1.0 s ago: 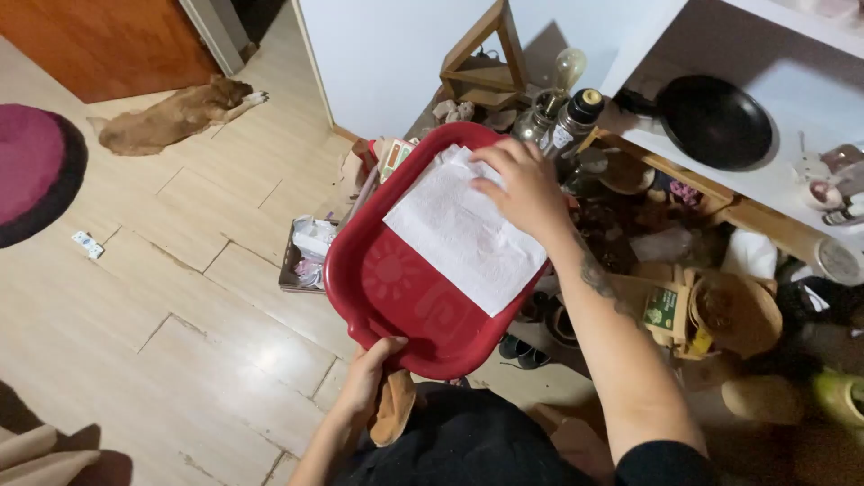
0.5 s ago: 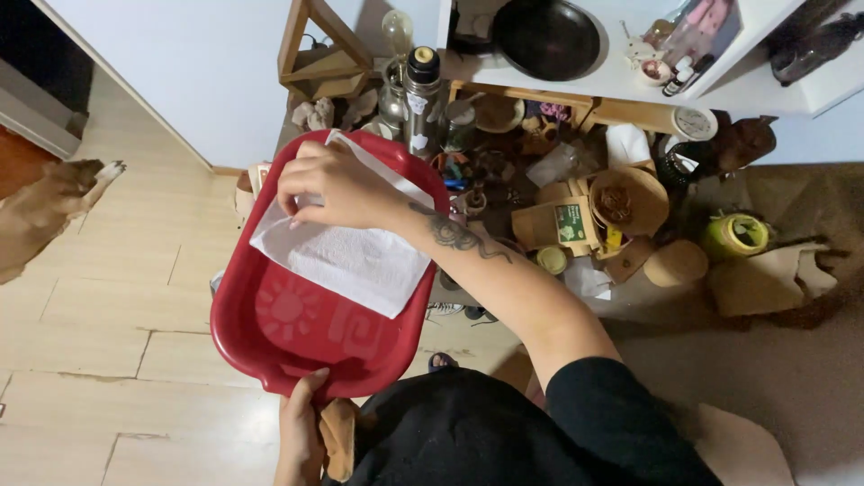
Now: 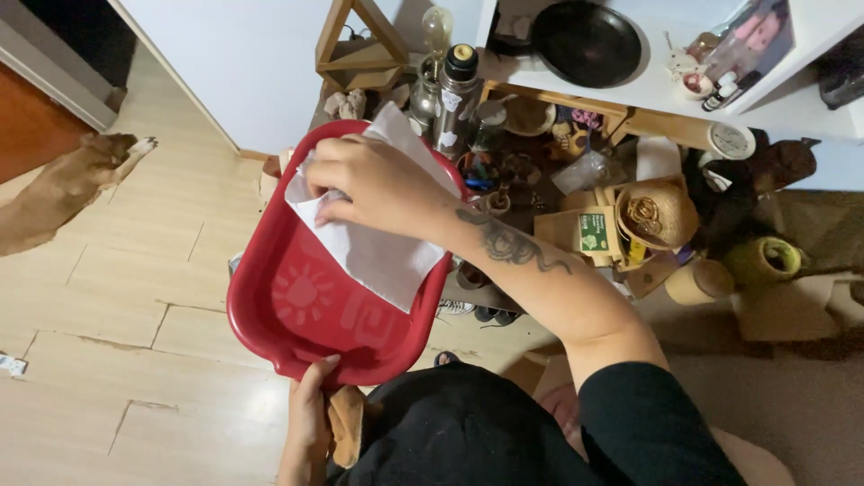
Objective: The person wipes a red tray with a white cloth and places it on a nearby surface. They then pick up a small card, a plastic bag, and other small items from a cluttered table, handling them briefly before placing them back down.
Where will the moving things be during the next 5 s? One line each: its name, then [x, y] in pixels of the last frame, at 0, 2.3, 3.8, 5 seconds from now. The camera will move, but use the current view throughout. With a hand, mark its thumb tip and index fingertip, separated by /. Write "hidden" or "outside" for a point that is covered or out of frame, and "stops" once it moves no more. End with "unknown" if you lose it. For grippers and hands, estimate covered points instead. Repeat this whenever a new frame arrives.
red plastic tray: [344, 257] hidden [337, 317] [396, 247]
white paper towel: [381, 236] hidden [427, 150] [518, 197]
brown cloth: [346, 425] hidden [444, 446] [446, 394]
right hand: [318, 229]/[318, 196] [665, 143]/[667, 134] [415, 123]/[408, 104] [469, 184]/[470, 196]

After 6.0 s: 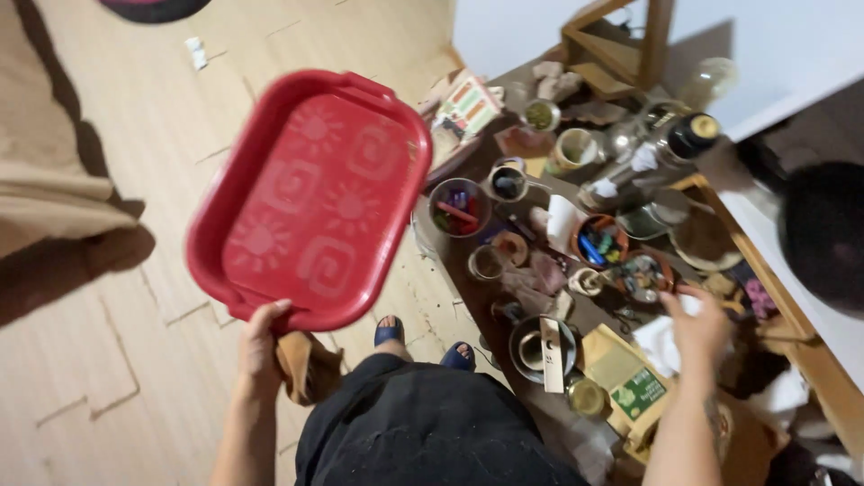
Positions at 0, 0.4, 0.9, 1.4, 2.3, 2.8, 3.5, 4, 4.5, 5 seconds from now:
red plastic tray: [311, 200] [293, 118] [273, 74] [202, 81] [10, 159] outside outside hidden hidden hidden
white paper towel: [664, 340] [629, 297] [237, 108] [305, 144] [270, 128] hidden hidden hidden hidden hidden
brown cloth: [308, 367] [268, 246] [266, 186] [230, 174] [104, 224] outside outside [137, 188] [287, 312] [451, 258]
left hand: [285, 302]/[287, 293] [272, 192]/[273, 174] [272, 128]/[269, 119] [211, 132]/[207, 132] [32, 213]/[46, 216] outside outside [130, 165]/[135, 175] [280, 302]/[276, 282] [461, 211]/[467, 219]
right hand: [665, 296]/[680, 293] [682, 258]/[686, 253] [230, 68]/[255, 71] [303, 122]/[309, 134] [295, 155]/[302, 168] unknown

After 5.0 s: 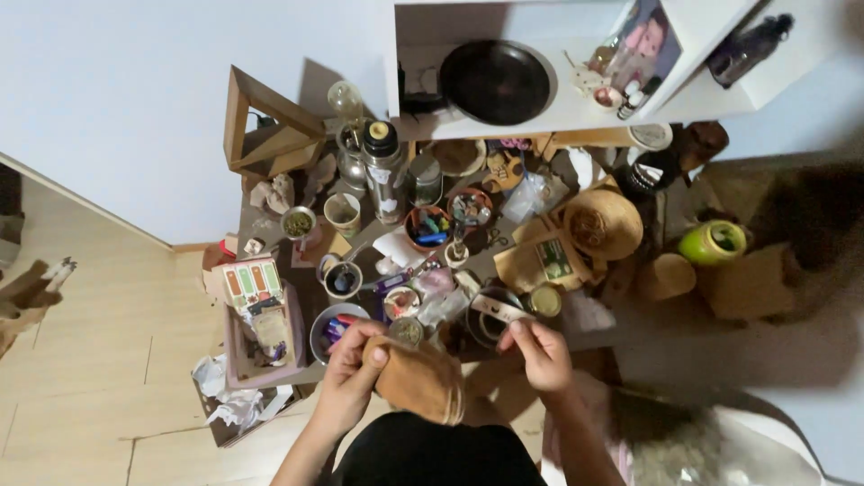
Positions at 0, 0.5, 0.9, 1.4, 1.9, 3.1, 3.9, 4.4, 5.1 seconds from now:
brown cloth: [416, 379] [439, 360] [422, 368] [413, 379] [457, 349] [368, 380] [424, 419] [459, 401] [476, 364]
bagged card with silver bracelet: hidden hidden [424, 71] [427, 64] [480, 134] [293, 332] [372, 374] [448, 356] [470, 303]
left hand: [380, 353]/[387, 347] [386, 352]/[388, 354] [368, 382]/[376, 401] [362, 389]/[362, 390] [432, 294]/[425, 281] [307, 348]/[298, 340] [379, 389]/[375, 398] [449, 366]/[439, 353] [469, 321]/[460, 307]
right hand: [513, 325]/[503, 342] [470, 116]/[458, 104] [459, 83]/[457, 79] [432, 68]/[430, 43] [471, 124]/[460, 112] [592, 215]/[594, 214] [489, 258]/[497, 261] [515, 369]/[513, 363] [595, 303]/[624, 314]

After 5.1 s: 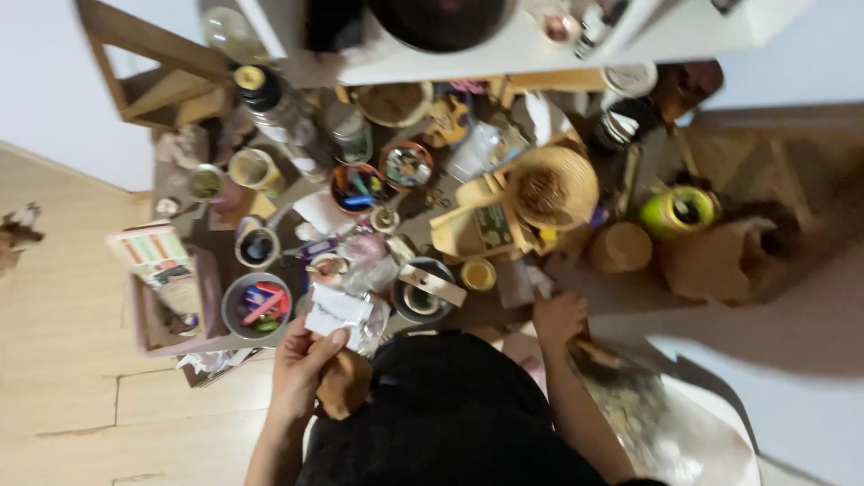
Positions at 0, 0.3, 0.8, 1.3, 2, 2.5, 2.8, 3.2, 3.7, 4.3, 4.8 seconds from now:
brown cloth: [343, 383] [338, 348] [324, 323] [339, 341] [310, 388] [314, 386] [318, 383] [319, 393] [318, 389] [344, 384] [332, 390]
bagged card with silver bracelet: [343, 315] [317, 280] [304, 249] [302, 266] [239, 344] [241, 349] [250, 343] [248, 357] [282, 333] hidden hidden
bagged card with copper bracelet: [535, 282] [534, 282] [605, 303] [317, 246] [251, 332] [250, 338] [259, 333] [255, 346] [281, 334] hidden hidden
black mesh pouch: [332, 23] [332, 23] [332, 23] [332, 23] [332, 23] outside [323, 8] [312, 7] [369, 35] [281, 308] [295, 308]
small card with sun design: hidden hidden hidden hidden hidden hidden hidden hidden [354, 41] [319, 354] [326, 351]
left hand: [341, 335]/[336, 316] [326, 296]/[311, 287] [286, 267]/[299, 274] [306, 287]/[324, 274] [257, 359]/[274, 351] [256, 363]/[276, 361] [262, 359]/[282, 356] [263, 370]/[277, 365] [271, 365]/[280, 340] [296, 328]/[305, 323] [284, 327]/[291, 327]
right hand: [535, 287]/[566, 299] [534, 286]/[551, 295] [615, 273]/[631, 270] [363, 259]/[373, 239] [366, 53]/[332, 25] outside [338, 21]/outside [339, 46]/[356, 42] [368, 50]/[374, 26] [305, 356]/[290, 299] [306, 300]/[308, 261]

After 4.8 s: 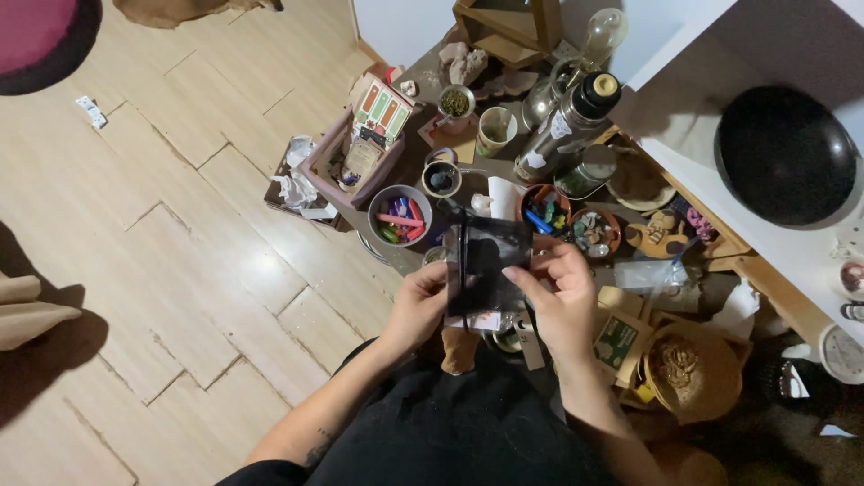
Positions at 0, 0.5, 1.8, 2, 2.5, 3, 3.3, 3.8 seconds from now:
brown cloth: [459, 350] [447, 348] [438, 326] [437, 339] [461, 295] [419, 278] [469, 338] [464, 329]
bagged card with silver bracelet: hidden [458, 243] [441, 237] [458, 253] [504, 254] [610, 313] [518, 348] [508, 335]
bagged card with copper bracelet: hidden [469, 247] [457, 240] [473, 258] [507, 258] [609, 316] [518, 348] [508, 335]
black mesh pouch: [489, 267] [529, 346] hidden hidden hidden [500, 308] [545, 304] [540, 285]
small card with sun design: [482, 320] [460, 304] [451, 284] [457, 303] [496, 274] [600, 320] [517, 351] [507, 338]
small white paper scrap: hidden [469, 259] [539, 262] [536, 280] [536, 280] [536, 280] [536, 280] hidden
left hand: [472, 274]/[474, 278] [455, 272]/[456, 266] [464, 266]/[463, 246] [476, 281]/[476, 264] [501, 243]/[481, 207] [492, 303]/[481, 289] [515, 322]/[499, 304] [486, 283]/[484, 271]
right hand: [508, 274]/[537, 250] [563, 267]/[557, 262] [546, 274]/[552, 275] [558, 262]/[564, 251] [501, 277]/[514, 245] [601, 319]/[605, 307] [542, 351]/[527, 337] [533, 325]/[515, 318]

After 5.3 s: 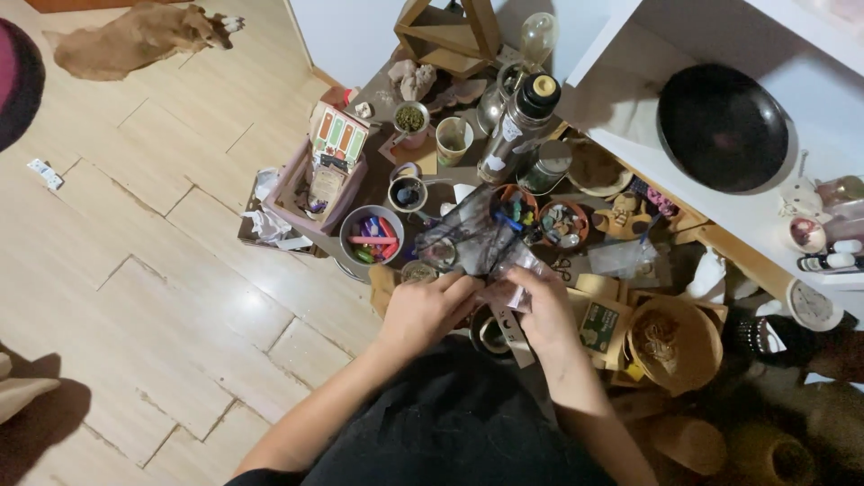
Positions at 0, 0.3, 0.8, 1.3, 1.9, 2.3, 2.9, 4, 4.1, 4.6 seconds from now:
brown cloth: [383, 286] [392, 291] [380, 298] [379, 302] [421, 333] [412, 327] [422, 342] [378, 358] hidden hidden
bagged card with silver bracelet: [510, 286] [495, 286] [493, 266] [454, 255] [452, 268] hidden hidden hidden hidden hidden
bagged card with copper bracelet: [510, 286] [495, 286] [493, 266] [454, 255] [452, 268] hidden hidden hidden hidden hidden
black mesh pouch: [470, 236] [448, 246] [449, 244] [437, 252] [449, 268] [458, 268] [467, 297] [477, 307] [463, 303] [383, 287]
left hand: [475, 297]/[472, 289] [477, 298]/[477, 285] [464, 299]/[464, 285] [463, 307]/[457, 301] [428, 273]/[424, 268] [436, 262]/[432, 257] [465, 298]/[464, 293] [413, 304]/[416, 294] [421, 325]/[420, 300] [375, 332]/[354, 275]
right hand: [501, 272]/[506, 262] [495, 261]/[495, 270] [495, 255]/[490, 253] [483, 257]/[477, 244] [481, 291]/[462, 255] [469, 283]/[457, 278] [476, 290]/[466, 283] [505, 307]/[502, 299] [490, 308]/[501, 299] [382, 254]/[381, 265]

